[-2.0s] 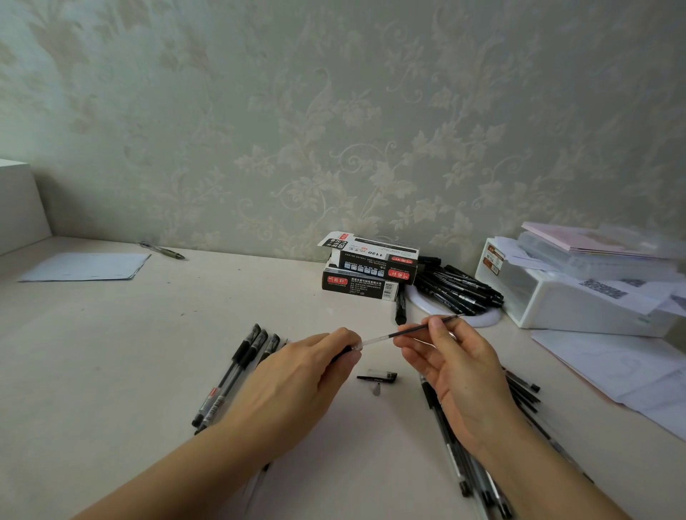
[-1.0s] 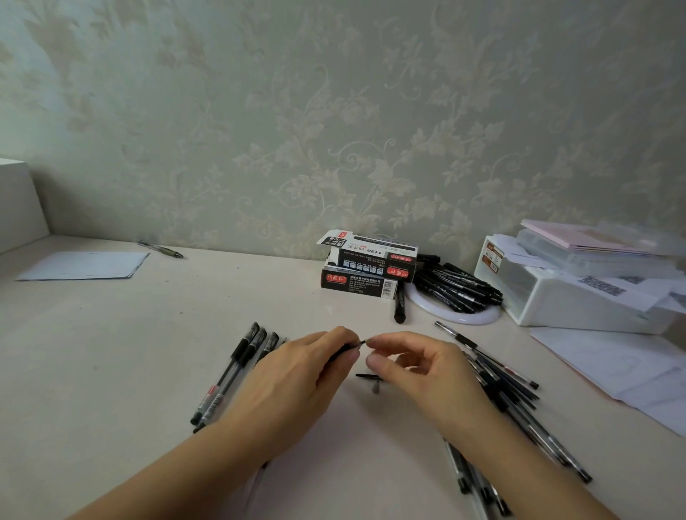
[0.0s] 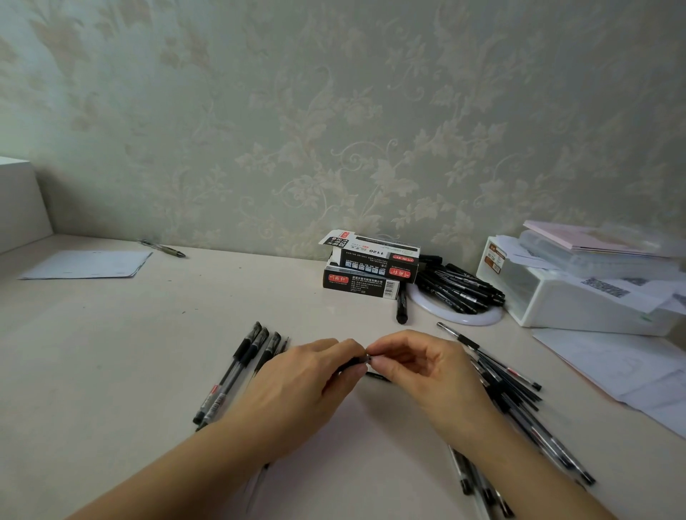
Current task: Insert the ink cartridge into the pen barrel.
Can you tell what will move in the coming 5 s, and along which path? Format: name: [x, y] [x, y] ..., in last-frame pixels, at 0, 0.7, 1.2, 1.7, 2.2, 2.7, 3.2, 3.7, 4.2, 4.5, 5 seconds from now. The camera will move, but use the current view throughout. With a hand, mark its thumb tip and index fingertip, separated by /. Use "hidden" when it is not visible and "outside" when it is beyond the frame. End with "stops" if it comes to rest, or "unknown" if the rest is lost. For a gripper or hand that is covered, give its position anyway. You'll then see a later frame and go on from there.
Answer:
clear pen barrel with black grip: [347, 365] [347, 363] [351, 365] [351, 361] [346, 356] [332, 358] [344, 370] [338, 367] [290, 330] [229, 336] [225, 352]
clear pen cap with black clip: [377, 376] [377, 376] [377, 376] [377, 376] [377, 376] [385, 364] [375, 371] [373, 371] [318, 319] [239, 327] [250, 326]
clear pen barrel with black grip: [460, 472] [460, 472] [460, 472] [460, 472] [460, 472] [460, 472] [460, 472] [460, 472] [460, 472] [460, 472] [448, 438]
left hand: [368, 367]/[368, 363] [364, 363]/[366, 360] [368, 367]/[371, 363] [367, 363]/[369, 358] [361, 359]/[365, 355] [346, 353]/[351, 352] [360, 365]/[368, 362] [362, 366]/[368, 366] [304, 320]/[303, 320] [231, 325]/[224, 328] [246, 316]/[232, 324]
right hand: [372, 362]/[365, 351] [372, 360]/[375, 361] [375, 351]/[375, 377] [376, 351]/[376, 375] [384, 340]/[374, 359] [380, 366]/[379, 358] [370, 377]/[366, 368] [364, 378]/[364, 367] [384, 352]/[387, 326] [417, 351]/[434, 359] [403, 367]/[426, 382]

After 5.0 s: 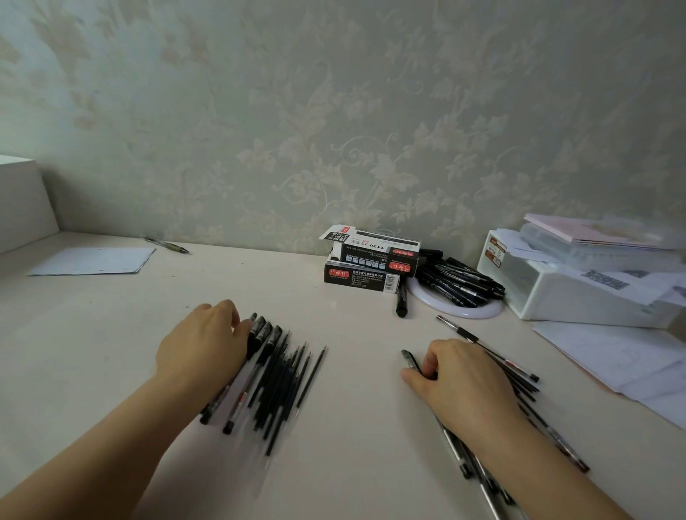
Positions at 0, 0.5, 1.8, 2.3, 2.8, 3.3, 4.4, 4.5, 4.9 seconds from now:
clear pen barrel with black grip: [227, 344] [221, 365] stops
clear pen barrel with black grip: [444, 427] [375, 375] [331, 334] [340, 346] [352, 350] stops
clear pen cap with black clip: [411, 360] [391, 313] [366, 326] [366, 369] stops
small silver pen tip: hidden hidden [348, 330] [363, 345] [369, 350] [368, 350] [367, 350] [372, 350] [373, 349]
left hand: [248, 310]/[234, 318] [383, 349]/[374, 356] [370, 339]/[319, 347] [352, 344]/[346, 344] [363, 347]/[361, 346] [377, 369]/[358, 347] [363, 354]/[359, 356] stops
right hand: [401, 359]/[425, 373] [389, 324]/[382, 348] [385, 326]/[383, 329] [378, 374]/[377, 369] [369, 345]/[364, 360] [368, 349]/[364, 344] [369, 344]/[367, 339] [377, 338]/[370, 350] [371, 343]/[370, 348]

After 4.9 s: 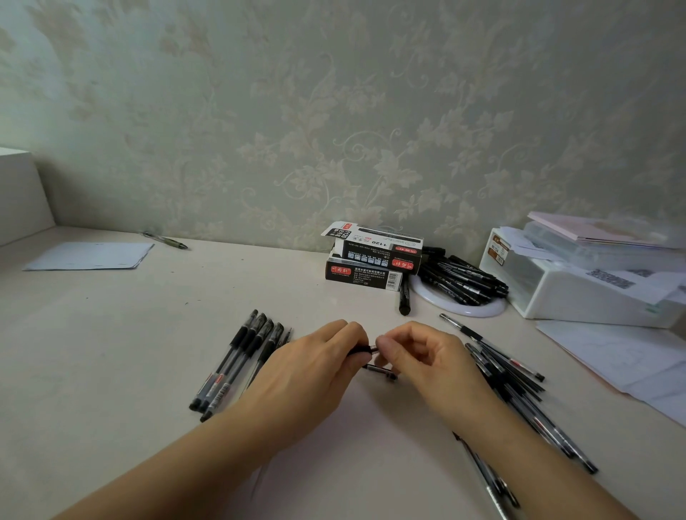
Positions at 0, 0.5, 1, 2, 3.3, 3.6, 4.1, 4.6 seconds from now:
clear pen barrel with black grip: [359, 350] [361, 342] [357, 334] [350, 337] [324, 340] [328, 333] [355, 340] [354, 342]
small silver pen tip: [377, 347] [375, 364] [374, 379] stops
black ink cartridge: hidden hidden hidden hidden hidden [335, 322] [413, 327] [407, 324]
left hand: [370, 353]/[365, 356] [358, 346]/[376, 332] [348, 344]/[378, 319] [349, 344]/[370, 312] [316, 340]/[305, 350] [322, 322]/[311, 336] [368, 347]/[361, 346] [368, 343]/[365, 347]
right hand: [376, 341]/[374, 347] [384, 360]/[377, 361] [370, 359]/[364, 350] [465, 327]/[462, 334] [414, 339]/[410, 344] [406, 338]/[405, 347] [428, 312]/[416, 322] [423, 311]/[406, 320]

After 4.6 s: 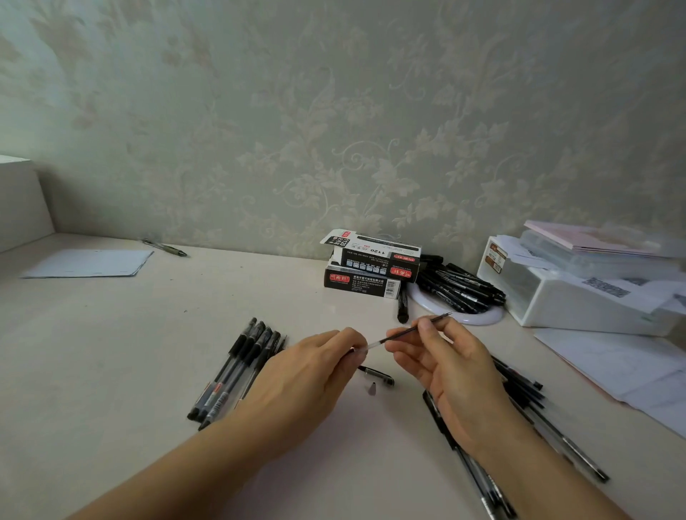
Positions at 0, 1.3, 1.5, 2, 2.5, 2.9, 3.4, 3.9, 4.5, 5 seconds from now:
clear pen barrel with black grip: [353, 351] [352, 360] [348, 363] [358, 364] [353, 359] [352, 358] [354, 364] [357, 356] [336, 354] [341, 358]
clear pen cap with black clip: [377, 375] [377, 375] [377, 375] [377, 375] [377, 375] [377, 375] [377, 375] [377, 375] [374, 372] [372, 358]
small silver pen tip: [372, 388] [373, 356] [371, 357] [377, 361] [371, 358] [369, 356] [373, 366] [375, 357] [361, 352] hidden
black ink cartridge: [405, 332] [364, 357] hidden hidden hidden hidden hidden hidden hidden hidden
left hand: [367, 352]/[364, 356] [366, 360]/[376, 356] [370, 361]/[373, 359] [369, 365]/[382, 357] [367, 364]/[376, 358] [367, 362]/[374, 358] [369, 368]/[373, 365] [367, 355]/[372, 356] [347, 351]/[350, 352] [357, 363]/[349, 347]
right hand: [421, 320]/[404, 329] [378, 356]/[375, 350] [373, 361]/[372, 351] [377, 346]/[382, 383] [371, 357]/[372, 367] [370, 356]/[371, 366] [372, 357]/[372, 376] [377, 350]/[378, 372] [375, 370]/[371, 364] [375, 364]/[369, 358]

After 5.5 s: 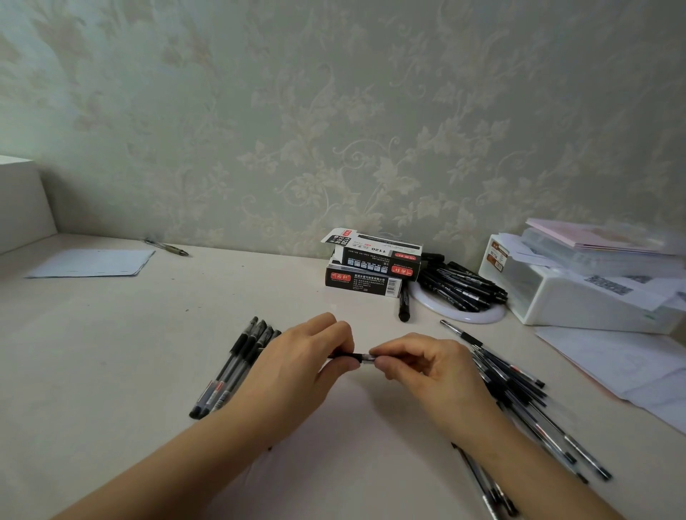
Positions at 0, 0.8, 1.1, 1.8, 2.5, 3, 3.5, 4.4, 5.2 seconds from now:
clear pen barrel with black grip: [343, 356] [247, 310] [235, 330] [227, 346] [216, 366] stops
clear pen cap with black clip: [368, 358] [264, 295] [247, 321] stops
clear pen barrel with black grip: hidden [464, 453] [464, 453] [464, 453] [458, 453] [384, 410] [356, 357] [340, 354] [355, 359]
clear pen cap with black clip: hidden [432, 398] hidden hidden [424, 399] [407, 337] [373, 352] [381, 376] [385, 382]
small silver pen tip: hidden hidden hidden hidden hidden hidden hidden [362, 350] [374, 359]
left hand: [357, 357]/[346, 359] [247, 301]/[240, 307] [231, 321]/[227, 328] [315, 321]/[305, 327] [339, 349]/[330, 360] [369, 348]/[355, 378] [376, 363]/[362, 373] [349, 352]/[338, 355] [366, 359]/[361, 365]
right hand: [378, 364]/[370, 355] [405, 345]/[415, 348] [399, 375]/[433, 383] [400, 395]/[438, 382] [401, 397]/[435, 398] [400, 330]/[405, 364] [376, 344]/[373, 350] [383, 380]/[386, 378] [370, 366]/[370, 354]

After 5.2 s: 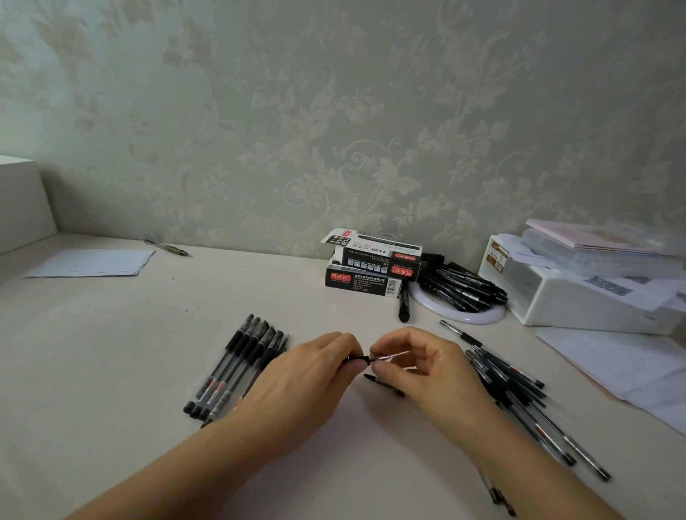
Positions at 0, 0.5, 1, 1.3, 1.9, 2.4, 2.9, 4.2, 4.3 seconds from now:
clear pen barrel with black grip: [355, 359] [354, 362] [356, 360] [356, 357] [350, 348] [352, 347] [350, 352] [311, 353] [315, 352]
small silver pen tip: [374, 359] [373, 361] [375, 360] [383, 352] [383, 364] [376, 385] stops
black ink cartridge: hidden hidden hidden [373, 354] [370, 341] [373, 337] [440, 327] hidden hidden
left hand: [366, 360]/[361, 365] [369, 367]/[365, 365] [366, 363]/[366, 366] [358, 355]/[360, 364] [341, 350]/[368, 331] [341, 350]/[373, 330] [357, 351]/[373, 330] [313, 355]/[299, 364] [311, 353]/[301, 364]
right hand: [370, 366]/[370, 354] [369, 362]/[370, 347] [371, 352]/[372, 357] [381, 351]/[382, 350] [383, 367]/[382, 367] [378, 351]/[375, 352] [461, 304]/[450, 309] [412, 344]/[411, 354] [405, 348]/[403, 357]

